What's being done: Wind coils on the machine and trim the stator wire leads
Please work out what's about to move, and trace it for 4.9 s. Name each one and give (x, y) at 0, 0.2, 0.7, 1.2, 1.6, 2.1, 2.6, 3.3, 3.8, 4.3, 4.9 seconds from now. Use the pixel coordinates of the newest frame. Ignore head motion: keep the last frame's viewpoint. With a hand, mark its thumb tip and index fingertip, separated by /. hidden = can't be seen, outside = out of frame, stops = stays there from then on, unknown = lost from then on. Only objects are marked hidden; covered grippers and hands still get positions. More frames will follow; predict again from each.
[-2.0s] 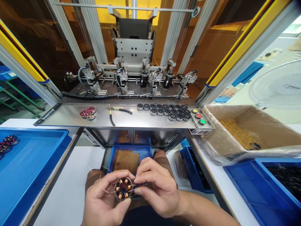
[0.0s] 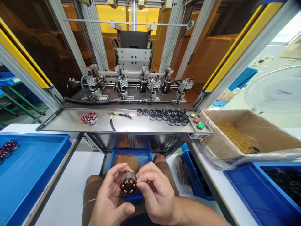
copper-wound stator: (128, 183) (130, 183) (132, 177) (134, 190) (133, 185) (133, 188) (135, 195) (132, 188) (125, 213) (125, 209) (125, 204)
left hand: (132, 208)/(126, 169) (125, 193)/(130, 176) (125, 195)/(127, 178) (121, 199)/(135, 185) (132, 200)/(128, 187) (131, 197)/(127, 183) (131, 196)/(143, 193) (132, 194)/(134, 182) (107, 195)/(131, 192) (92, 212)/(117, 193) (105, 202)/(123, 182)
right hand: (142, 184)/(137, 189) (142, 184)/(138, 186) (144, 177)/(143, 184) (146, 192)/(142, 193) (145, 181)/(146, 192) (140, 177)/(141, 188) (146, 197)/(141, 196) (144, 196)/(141, 195) (134, 201)/(128, 212) unknown

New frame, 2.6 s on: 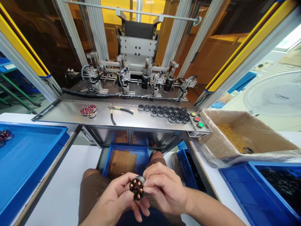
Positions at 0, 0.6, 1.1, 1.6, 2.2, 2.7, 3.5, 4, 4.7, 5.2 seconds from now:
copper-wound stator: (137, 188) (134, 181) (127, 205) (128, 202) (129, 197) (123, 181) (128, 193) (135, 185) (127, 178) (129, 185)
left hand: (134, 189)/(144, 186) (134, 188)/(136, 176) (109, 188)/(133, 185) (94, 204)/(119, 186) (108, 194)/(125, 176) (121, 193)/(124, 168) (122, 214)/(132, 179) (135, 209)/(132, 173) (128, 186)/(128, 170) (130, 192)/(130, 177)
right hand: (149, 190)/(144, 189) (147, 189)/(144, 188) (137, 194)/(131, 204) unknown

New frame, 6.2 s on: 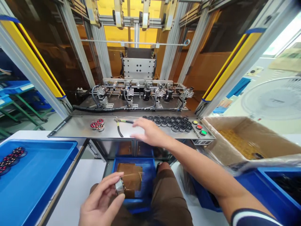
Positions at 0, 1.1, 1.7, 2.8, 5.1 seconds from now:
copper-wound stator: (119, 186) (122, 183) (128, 191) (127, 196) (127, 201)
green and black cutting pliers: (121, 124) (155, 199) (151, 213) (148, 215) hidden
left hand: (119, 191)/(115, 179) (122, 188)/(119, 175) (131, 196)/(128, 181) (124, 200)/(124, 194) (124, 208)/(121, 192)
right hand: (130, 140)/(131, 132) (157, 221)/(149, 192) outside/(144, 197) outside/(141, 197) unknown

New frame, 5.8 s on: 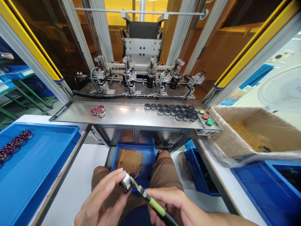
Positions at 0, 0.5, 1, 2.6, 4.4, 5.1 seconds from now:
copper-wound stator: (126, 183) (125, 182) (67, 204) (35, 134) stops
green and black cutting pliers: (153, 202) (157, 187) (149, 140) (124, 112) stops
red-wound stator: (94, 112) (94, 112) (94, 112) (94, 112) (122, 174) (130, 176)
left hand: (121, 189)/(120, 175) (121, 190)/(117, 175) (60, 217)/(59, 194) (74, 115)/(71, 109) (123, 183)/(102, 171) (130, 189)/(113, 164)
right hand: outside/(139, 194) (159, 218)/(145, 180) (147, 151)/(142, 135) (123, 114)/(123, 109) (163, 192)/(158, 176) (169, 193)/(171, 191)

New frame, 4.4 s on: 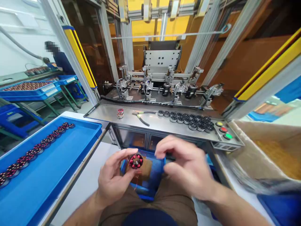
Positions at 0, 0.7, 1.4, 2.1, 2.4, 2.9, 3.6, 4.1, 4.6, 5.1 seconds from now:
red-wound stator: (136, 161) (142, 165) (136, 154) (136, 161) (144, 165) (143, 163) (145, 171) (145, 175) stops
left hand: (136, 167)/(125, 150) (141, 173)/(131, 148) (135, 160)/(129, 142) (141, 164)/(130, 147) (146, 171)/(135, 147) (148, 173)/(146, 155) (150, 177)/(148, 160) (146, 180)/(146, 164) (146, 181)/(149, 165) (148, 183)/(148, 166)
right hand: (166, 168)/(164, 162) (173, 181)/(176, 184) (158, 207)/(153, 196) unknown

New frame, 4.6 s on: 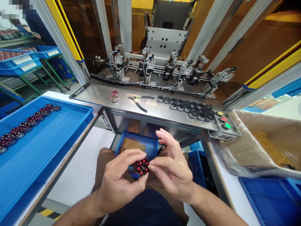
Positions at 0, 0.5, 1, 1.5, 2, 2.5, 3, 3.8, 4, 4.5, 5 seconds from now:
red-wound stator: (142, 166) (141, 168) (137, 166) (139, 170) (139, 170) (140, 173) (141, 170) (148, 170) (147, 169) (146, 162) (147, 157)
left hand: (142, 173)/(146, 157) (145, 176)/(146, 159) (141, 174)/(141, 156) (143, 177)/(144, 161) (141, 177)/(147, 161) (141, 184)/(148, 163) (145, 181)/(149, 161) (154, 186)/(154, 160) (154, 180)/(150, 159) (156, 187)/(145, 147) (136, 172)/(149, 153)
right hand: (152, 165)/(150, 165) (153, 160)/(154, 167) (156, 169)/(156, 175) (153, 172)/(153, 177) (155, 174)/(154, 179) (155, 176)/(152, 178) (157, 186)/(157, 168) (161, 180)/(160, 181) (163, 175)/(161, 174) (160, 164)/(156, 170) (160, 161)/(157, 167)

